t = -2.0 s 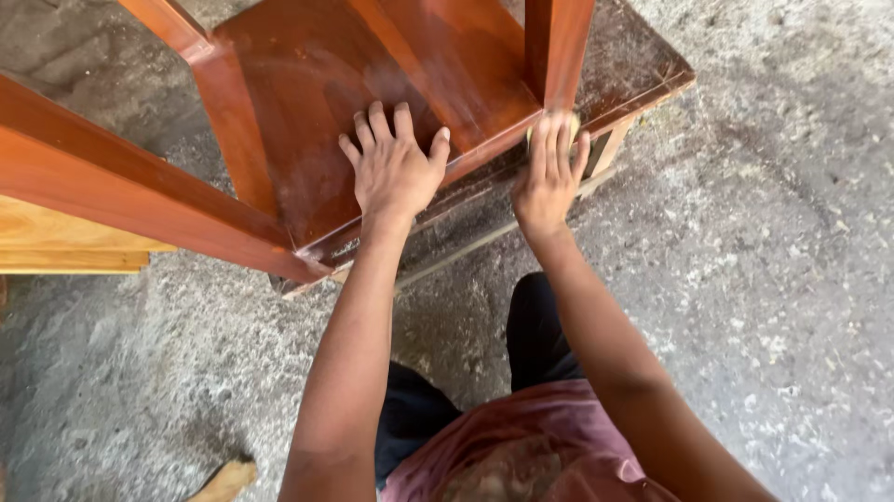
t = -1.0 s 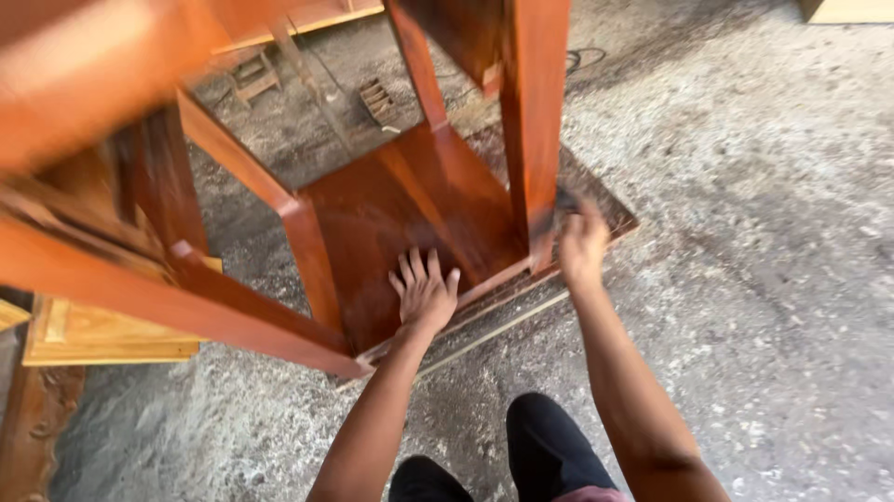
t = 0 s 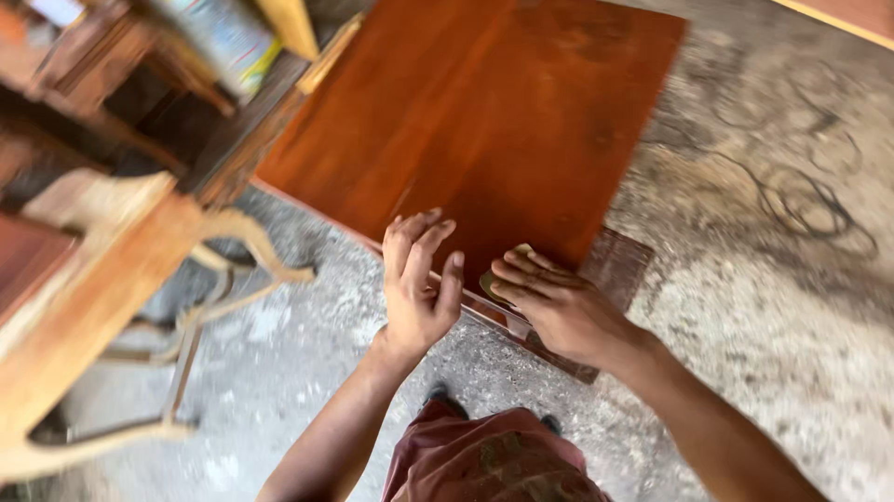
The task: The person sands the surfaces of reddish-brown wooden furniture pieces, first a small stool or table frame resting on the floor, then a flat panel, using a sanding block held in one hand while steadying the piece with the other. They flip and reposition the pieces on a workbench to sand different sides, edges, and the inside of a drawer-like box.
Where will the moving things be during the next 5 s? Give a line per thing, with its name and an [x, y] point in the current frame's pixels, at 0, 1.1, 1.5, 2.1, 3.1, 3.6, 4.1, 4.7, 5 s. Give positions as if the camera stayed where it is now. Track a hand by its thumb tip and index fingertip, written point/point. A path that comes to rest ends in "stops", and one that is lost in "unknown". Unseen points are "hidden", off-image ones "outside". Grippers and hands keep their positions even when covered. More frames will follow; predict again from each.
small folded sandpaper pad: [506, 278] [448, 153] [497, 13] hidden [578, 17] [587, 102] [554, 195] [515, 306] [526, 314]
left hand: [452, 256]/[445, 225] [388, 161]/[353, 137] [382, 147]/[347, 121] [395, 163]/[329, 125] [402, 167]/[369, 130] [390, 158]/[363, 127] [547, 197]/[501, 159] [531, 198]/[484, 160] unknown
right hand: [533, 281]/[512, 270] [451, 220]/[428, 182] [475, 64]/[486, 39] [368, 141]/[354, 114] [519, 99]/[543, 40] [558, 192]/[579, 116] [686, 122]/[679, 137] [518, 295]/[536, 264] [487, 322]/[537, 302]

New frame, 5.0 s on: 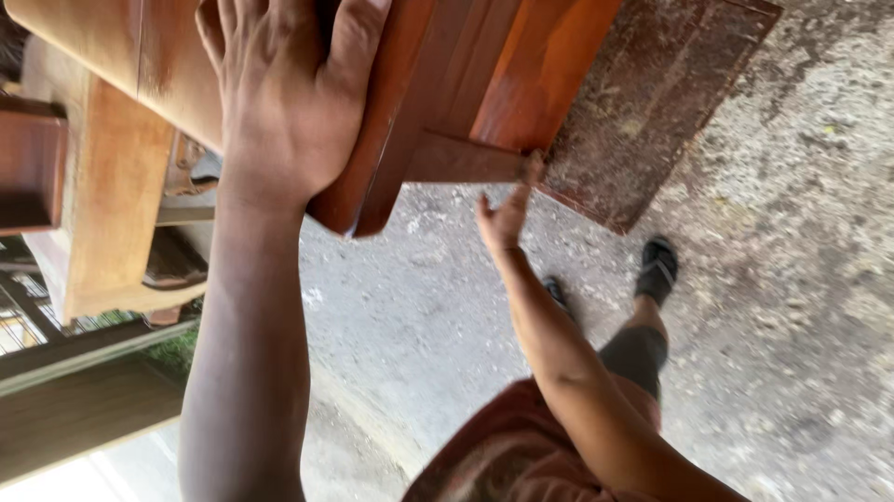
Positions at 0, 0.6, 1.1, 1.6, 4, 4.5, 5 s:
small folded sandpaper pad: [534, 169] [566, 103] hidden hidden hidden hidden outside
right hand: [482, 184]/[548, 150] [563, 129]/[562, 118] [563, 69]/[550, 51] [601, 32]/[586, 4] [526, 156]/[512, 142] [508, 186]/[498, 180] outside

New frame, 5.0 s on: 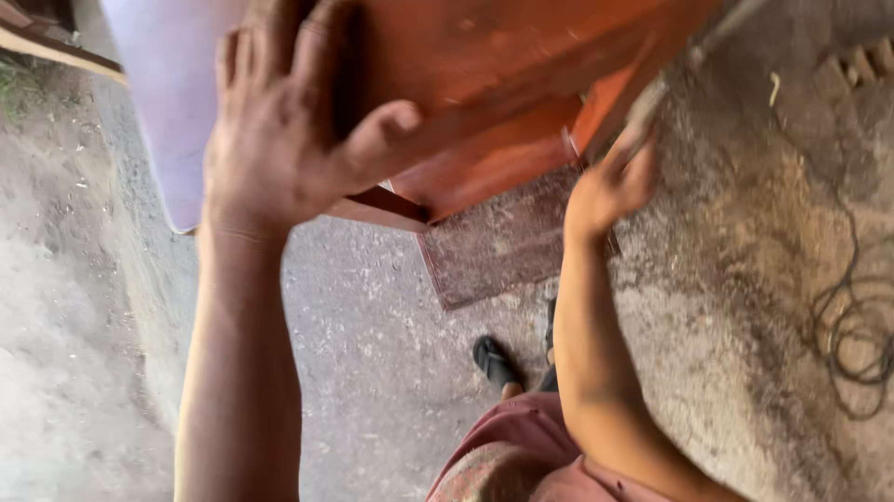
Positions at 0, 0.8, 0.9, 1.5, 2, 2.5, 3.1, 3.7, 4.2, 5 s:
small folded sandpaper pad: [645, 109] [587, 115] [580, 116] [604, 136] [575, 159] [585, 138] hidden hidden hidden hidden
right hand: [627, 126]/[641, 100] [555, 151]/[566, 119] [579, 157]/[589, 110] [608, 140]/[595, 130] [598, 166]/[561, 170] [592, 163]/[589, 167] [575, 161]/[559, 158] [559, 147]/[542, 139] [566, 145]/[546, 144] [591, 163]/[573, 159]

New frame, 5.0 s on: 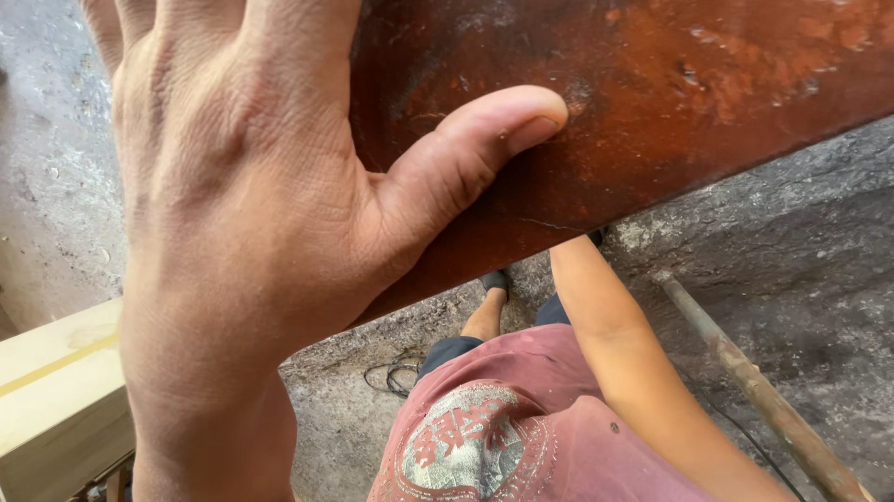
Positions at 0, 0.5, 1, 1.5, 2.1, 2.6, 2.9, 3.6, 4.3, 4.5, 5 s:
left hand: [441, 202]/[353, 8] [458, 187]/outside [474, 184]/outside [487, 151]/outside [509, 166]/outside [500, 165]/outside [506, 166]/outside [480, 152]/outside [502, 141]/outside [536, 113]/outside [498, 137]/outside
right hand: [521, 156]/[530, 137] [527, 154]/[536, 135] [529, 154]/[537, 135] [528, 152]/[536, 132] [534, 150]/[543, 131] [536, 153]/[543, 134] [542, 153]/[548, 134] [540, 150]/[545, 131] [532, 157]/[537, 138] [527, 156]/[532, 137] [529, 144]/[535, 125]

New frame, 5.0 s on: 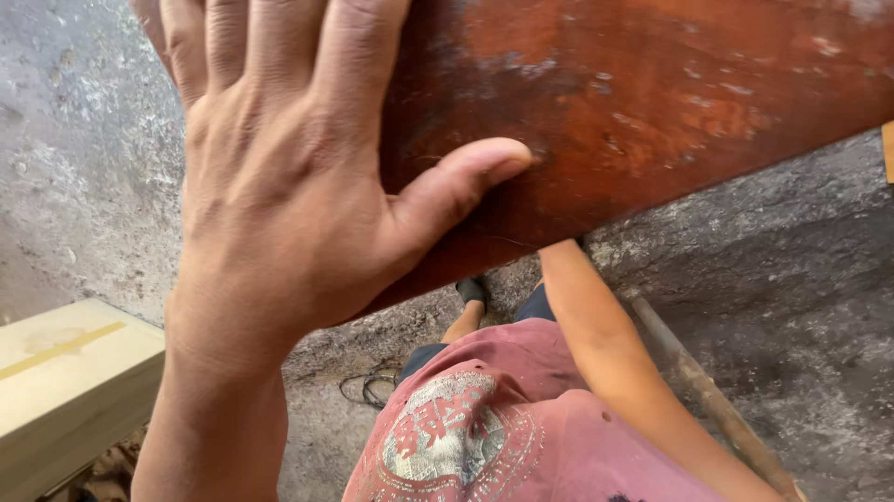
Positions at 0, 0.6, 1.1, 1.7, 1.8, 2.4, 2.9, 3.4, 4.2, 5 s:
left hand: [467, 179]/outside [434, 160]/outside [407, 177]/[362, 38] [498, 169]/outside [507, 170]/outside [472, 176]/outside [706, 213]/[690, 43] [760, 198]/outside [836, 202]/outside [807, 220]/outside
right hand: [506, 169]/[512, 151] [489, 181]/[486, 171] [528, 169]/[509, 160] [544, 140]/[529, 134] [520, 155]/[505, 150] [699, 84]/[680, 60] [663, 110]/[656, 95] [645, 96]/[655, 78] [654, 113]/[654, 86] [655, 120]/[653, 99]

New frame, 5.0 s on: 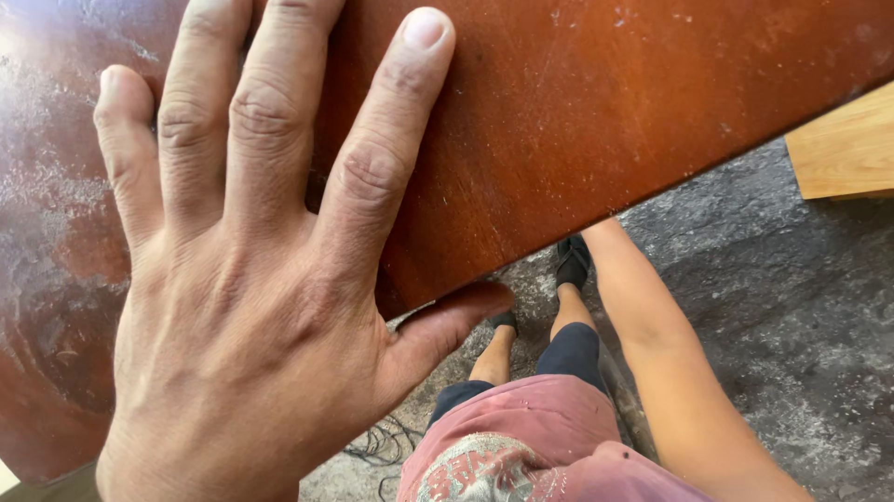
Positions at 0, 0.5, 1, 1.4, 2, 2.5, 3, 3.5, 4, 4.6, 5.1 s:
small folded sandpaper pad: hidden hidden hidden hidden hidden hidden hidden hidden [538, 124] [573, 112] [358, 254]
left hand: [503, 315]/[429, 26] [510, 312]/[433, 27] [511, 313]/[436, 9] [510, 301]/[432, 7] [491, 299]/[414, 27] [505, 291]/outside [485, 286]/outside [484, 282]/outside [475, 240]/outside [508, 222]/outside [505, 226]/outside
right hand: [549, 161]/[546, 141] [553, 163]/[549, 145] [549, 166]/[545, 150] [543, 161]/[538, 147] [566, 135]/[562, 132] [563, 121]/[549, 124] [563, 124]/[554, 126] [599, 83]/[592, 76] [526, 141]/[525, 111] [548, 143]/[547, 124] [352, 269]/[346, 260]

